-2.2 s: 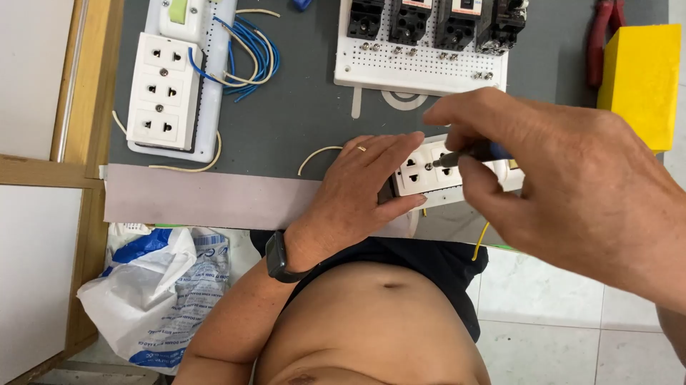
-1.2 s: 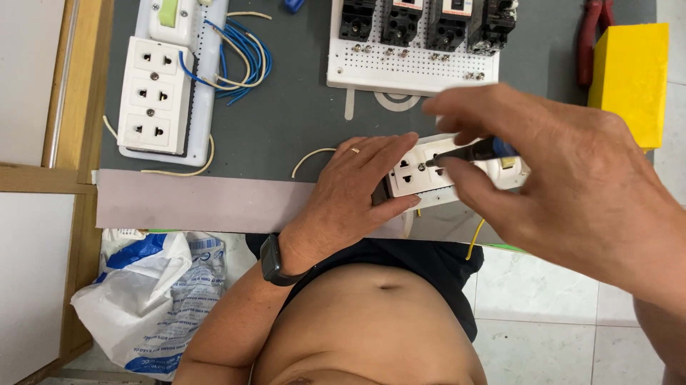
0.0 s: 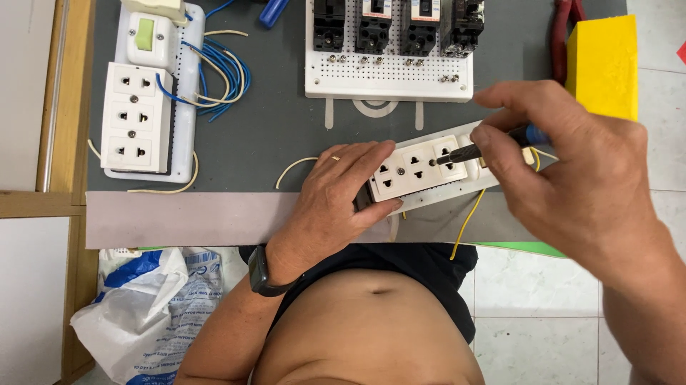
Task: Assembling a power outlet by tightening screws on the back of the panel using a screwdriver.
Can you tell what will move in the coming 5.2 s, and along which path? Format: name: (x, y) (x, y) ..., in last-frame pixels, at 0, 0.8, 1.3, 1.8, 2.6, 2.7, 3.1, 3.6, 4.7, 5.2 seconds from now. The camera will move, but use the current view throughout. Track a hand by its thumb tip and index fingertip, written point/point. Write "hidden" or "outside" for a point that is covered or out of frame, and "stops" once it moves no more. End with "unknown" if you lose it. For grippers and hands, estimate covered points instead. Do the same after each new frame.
black screwdriver with blue cap: (482, 148) (474, 146) (488, 143) (501, 140) (476, 151) (454, 158) (453, 160) (469, 151) (451, 161) (454, 156)
left hand: (395, 206)/(390, 145) (401, 213)/(399, 140) (400, 208)/(399, 139) (401, 207)/(404, 141) (413, 208)/(391, 149) (409, 200)/(392, 148) (405, 195)/(394, 148) (407, 200)/(391, 148) (396, 203)/(395, 159) (396, 201)/(399, 160)
right hand: (484, 131)/(487, 98) (521, 101)/(501, 71) unknown

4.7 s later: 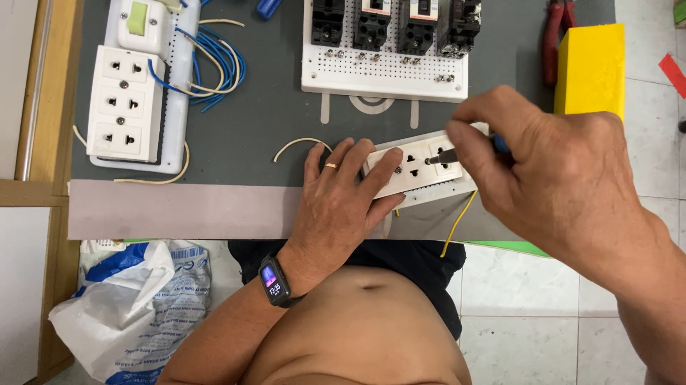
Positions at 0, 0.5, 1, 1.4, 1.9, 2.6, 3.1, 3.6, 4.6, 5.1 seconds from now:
black screwdriver with blue cap: (456, 154) (459, 150) (462, 154) (459, 158) (463, 151) (459, 154) (481, 141) (465, 151) (455, 158) (470, 147)
left hand: (395, 197)/(396, 152) (396, 195)/(400, 153) (390, 203)/(395, 153) (388, 206)/(393, 157) (388, 206)/(392, 154) (388, 205)/(385, 146) (390, 204)/(382, 144) (389, 203)/(383, 143) (386, 205)/(382, 144) (427, 208)/(429, 122)
right hand: (469, 125)/(467, 113) (485, 133)/(468, 104) (470, 130)/(467, 113) (474, 130)/(471, 112) (484, 136)/(458, 99) (480, 140)/(458, 106) (470, 129)/(468, 115) (475, 124)/(471, 108) (473, 132)/(469, 122) (494, 135)/(472, 100)

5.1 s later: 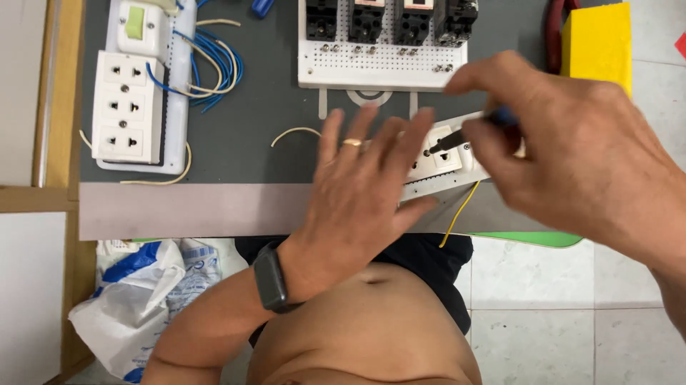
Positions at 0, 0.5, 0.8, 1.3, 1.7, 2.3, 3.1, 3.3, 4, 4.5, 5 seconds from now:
black screwdriver with blue cap: (463, 135) (495, 129) (498, 129) (510, 122) (621, 94) (604, 176) (619, 173) (619, 180) (526, 96) (496, 95) (495, 97)
white three-socket outlet cover: (420, 156) (419, 153) (421, 155) (429, 150) (450, 83) outside (540, 11) stops
left hand: (426, 200)/(422, 112) (425, 179)/(412, 144) (429, 177)/(415, 142) (437, 178)/(424, 141) (460, 133)/(461, 45) outside (405, 197)/(399, 112) (389, 203)/(377, 132) (387, 217)/(386, 133) stops
right hand: (486, 122)/(463, 87) (479, 115)/(484, 101) (483, 124)/(478, 100) (499, 120)/(494, 70) (614, 104)/(615, 85) (628, 178)/(619, 171) (674, 178)/(636, 166) (678, 175)/(650, 168) (608, 66)/(523, 97) (528, 66)/(490, 77) (446, 77)/(431, 54)

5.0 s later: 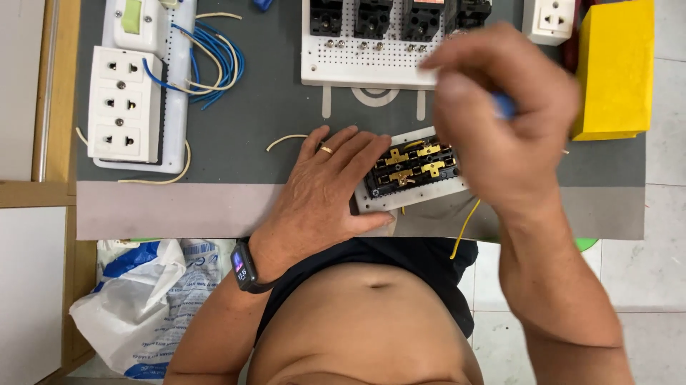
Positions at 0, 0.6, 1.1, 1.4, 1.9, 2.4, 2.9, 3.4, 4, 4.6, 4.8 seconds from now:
black screwdriver with blue cap: (498, 107) (462, 127) (487, 112) (468, 119) (442, 131) (444, 126) (443, 127) (451, 128) (452, 126) (453, 119) (454, 118)
left hand: (382, 223)/(385, 139) (400, 174)/(399, 126) (412, 141)/(418, 144) (406, 135)/(388, 143) (405, 144)/(399, 150) (405, 143)/(396, 150) (408, 138)/(400, 147) (404, 138)/(389, 148) (403, 126)/(381, 140) (382, 155)/(398, 125) (381, 208)/(374, 147)
right hand: (447, 83)/(431, 59) (478, 93)/(478, 80) (483, 108)/(466, 64) (466, 120)/(450, 78) (464, 108)/(433, 77) (454, 101)/(436, 79) (467, 109)/(429, 74) (464, 100)/(445, 78) (464, 104)/(458, 80) (471, 120)/(431, 83) (458, 106)/(445, 72)

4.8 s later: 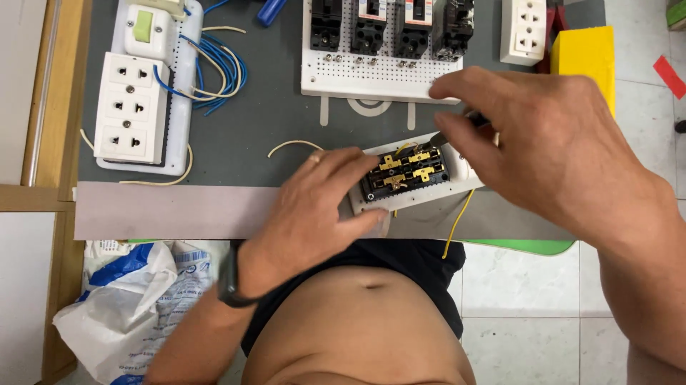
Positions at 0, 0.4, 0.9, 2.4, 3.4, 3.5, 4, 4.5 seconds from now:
black screwdriver with blue cap: (450, 132) (449, 136) (451, 137) (467, 134) (467, 130) (451, 135) (460, 130) (449, 136)
left hand: (378, 216)/(371, 158) (372, 213)/(371, 180) stops
right hand: (454, 120)/(443, 90) (467, 127)/(440, 92) (463, 113)/(448, 85) (451, 131)/(432, 95) (462, 126)/(445, 91) (464, 119)/(443, 87) (458, 135)/(438, 79) (468, 130)/(439, 84)

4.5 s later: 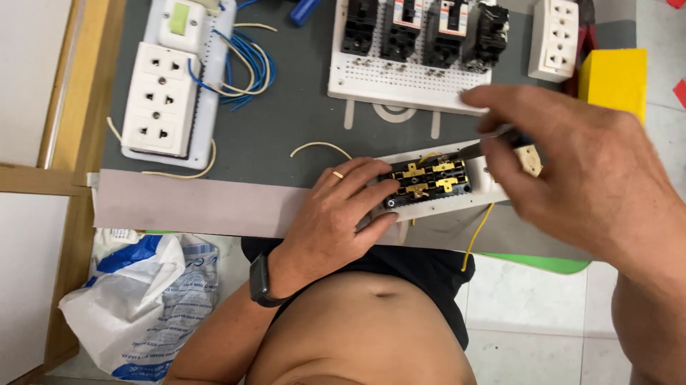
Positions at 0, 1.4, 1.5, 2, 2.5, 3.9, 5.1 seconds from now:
black screwdriver with blue cap: (482, 148) (481, 151) (501, 145) (492, 151) (484, 150) (497, 143) (475, 152)
left hand: (391, 216)/(395, 185) (389, 216)/(393, 187) (389, 216)/(393, 187) (389, 216)/(394, 186) (397, 230)/(406, 184) (396, 226)/(408, 188) (393, 224)/(405, 190)
right hand: (502, 143)/(478, 96) (492, 150)/(465, 100) (487, 139)/(471, 100) (492, 151)/(468, 108) (492, 153)/(465, 100) (488, 143)/(482, 92) (489, 145)/(462, 107)

